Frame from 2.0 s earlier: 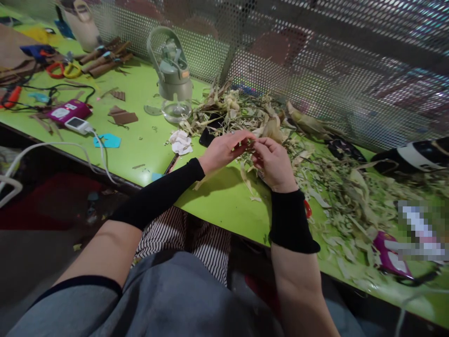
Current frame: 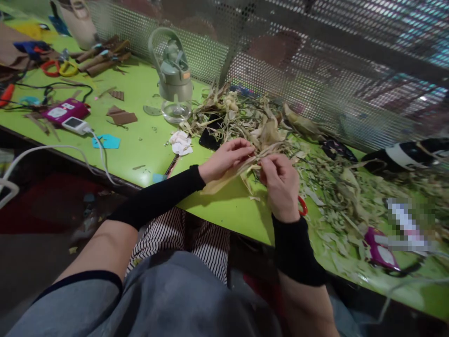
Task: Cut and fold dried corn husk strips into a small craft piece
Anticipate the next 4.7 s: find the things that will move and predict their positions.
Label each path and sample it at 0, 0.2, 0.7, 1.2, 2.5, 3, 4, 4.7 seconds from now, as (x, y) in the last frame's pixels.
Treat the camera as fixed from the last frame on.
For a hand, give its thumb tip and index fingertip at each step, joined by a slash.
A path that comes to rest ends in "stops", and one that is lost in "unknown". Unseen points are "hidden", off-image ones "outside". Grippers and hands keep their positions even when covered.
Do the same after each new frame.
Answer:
tied bundle of corn husk strips: (239, 170) (267, 215) (253, 222) (227, 214) (233, 190) (231, 193) (228, 194) (227, 195)
left hand: (256, 148)/(249, 150) (281, 182)/(267, 184) (261, 192)/(253, 191) (254, 185)/(244, 187) (246, 165)/(243, 165) (247, 168)/(252, 161) (240, 172)/(236, 174) (243, 174)/(246, 171)

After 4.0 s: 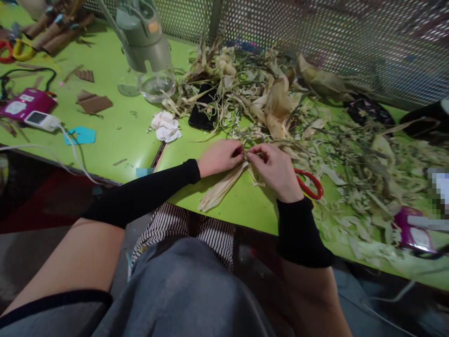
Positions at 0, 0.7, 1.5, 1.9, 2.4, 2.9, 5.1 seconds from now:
tied bundle of corn husk strips: (229, 181) (226, 182) (227, 182) (226, 181) (224, 181) (224, 178) (225, 156)
scissors with one red and one yellow handle: (303, 181) (303, 181) (303, 181) (303, 181) (303, 181) (303, 181) (281, 178)
left hand: (241, 154)/(237, 157) (245, 157)/(248, 152) (244, 155)/(242, 157) (244, 159)/(243, 158) (244, 157)/(241, 160) (241, 155)/(239, 161) (248, 129)/(247, 128)
right hand: (248, 154)/(248, 157) (246, 155)/(258, 153) (247, 159)/(248, 164) (248, 156)/(250, 160) (247, 158)/(246, 161) (252, 155)/(255, 158) (282, 187)/(290, 184)

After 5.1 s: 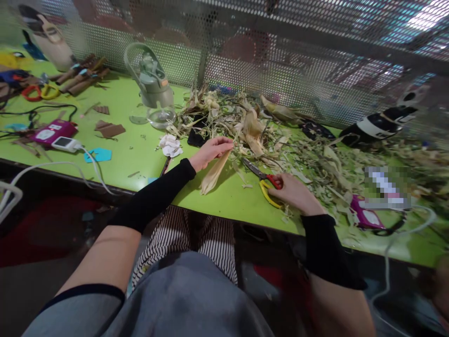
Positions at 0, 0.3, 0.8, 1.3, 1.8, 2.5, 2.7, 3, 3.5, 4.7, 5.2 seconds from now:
tied bundle of corn husk strips: (219, 167) (221, 166) (222, 168) (222, 169) (221, 172) (221, 172) (221, 167) (222, 164) (228, 166) (199, 183) (205, 180)
scissors with one red and one yellow handle: (264, 181) (274, 187) (271, 173) (270, 171) (268, 175) (277, 174) (270, 174) (271, 174) (275, 172) stops
left hand: (234, 145)/(233, 145) (236, 145)/(235, 146) (238, 147)/(237, 147) (240, 149)/(239, 150) (239, 153)/(237, 153) (239, 152)/(247, 147) (237, 151)/(249, 144) (237, 147)/(244, 140) (234, 135)/(234, 134) (233, 155)/(230, 162) (234, 150)/(234, 159)
right hand: (266, 189)/(272, 187) (273, 192)/(280, 192) (262, 181)/(276, 173) (267, 180)/(275, 171) (267, 182)/(275, 174) (271, 175)/(283, 180) (270, 178)/(278, 178) (247, 165)/(248, 157) (223, 161)/(227, 168) (232, 156)/(233, 164) (239, 146)/(241, 155)

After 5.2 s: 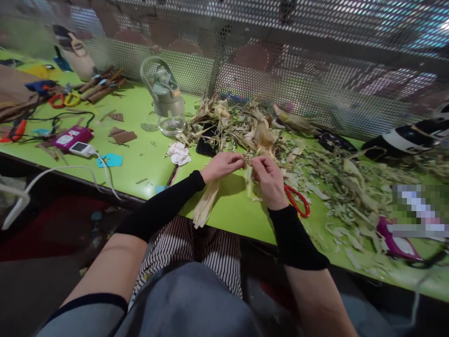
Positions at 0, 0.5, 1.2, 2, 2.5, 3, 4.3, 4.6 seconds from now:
tied bundle of corn husk strips: (211, 191) (205, 175) (233, 169) (235, 166) (235, 160) (246, 162) (254, 200) (253, 185)
left hand: (243, 162)/(242, 170) (228, 143)/(226, 151) (232, 131)/(236, 138) (244, 142)/(243, 148) (232, 135)/(229, 140) (218, 115)/(237, 154) (265, 215)/(249, 217) (252, 188)/(246, 196)
right hand: (249, 159)/(250, 167) (225, 174)/(232, 187) (227, 172)/(229, 180) (248, 166)/(248, 180) (237, 171)/(238, 172) (264, 171)/(268, 172) (271, 198)/(267, 196) (282, 195)/(289, 196)

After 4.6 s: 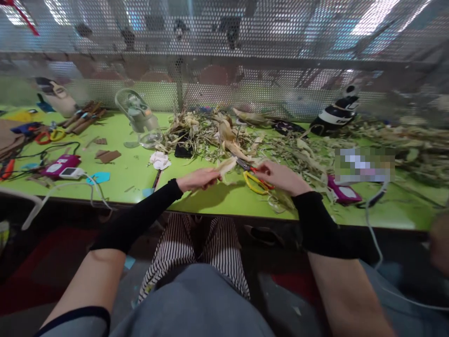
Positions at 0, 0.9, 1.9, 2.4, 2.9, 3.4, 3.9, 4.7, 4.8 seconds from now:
tied bundle of corn husk strips: (223, 170) (214, 147) (211, 159) (212, 158) (212, 162) (222, 150) (223, 149) (220, 145) (220, 147)
scissors with one red and one yellow handle: (253, 174) (247, 166) (243, 168) (251, 165) (243, 167) (253, 165) stops
left hand: (223, 173)/(220, 181) (221, 145)/(218, 152) (220, 151)/(220, 158) (220, 152)/(221, 152) (217, 151)/(220, 151) (225, 160)/(226, 162) (220, 156)/(229, 162) (221, 154)/(215, 156) (223, 155)/(216, 156)
right hand: (251, 175)/(256, 175) (240, 170)/(246, 173) (236, 168)/(248, 178) (243, 166)/(254, 173) (238, 155)/(243, 155) (228, 135)/(233, 145) (225, 141)/(226, 149) (215, 151)/(222, 151) (217, 150)/(226, 148)

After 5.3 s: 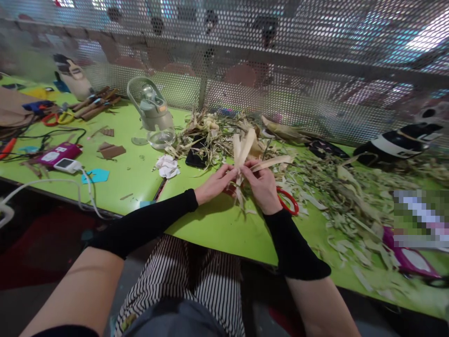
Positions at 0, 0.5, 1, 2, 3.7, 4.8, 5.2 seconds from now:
left hand: (241, 170)/(236, 174) (240, 168)/(234, 171) (237, 171)/(233, 169) (238, 176)/(235, 168) (245, 180)/(242, 181) (242, 170)/(237, 166) (246, 175)/(236, 170)

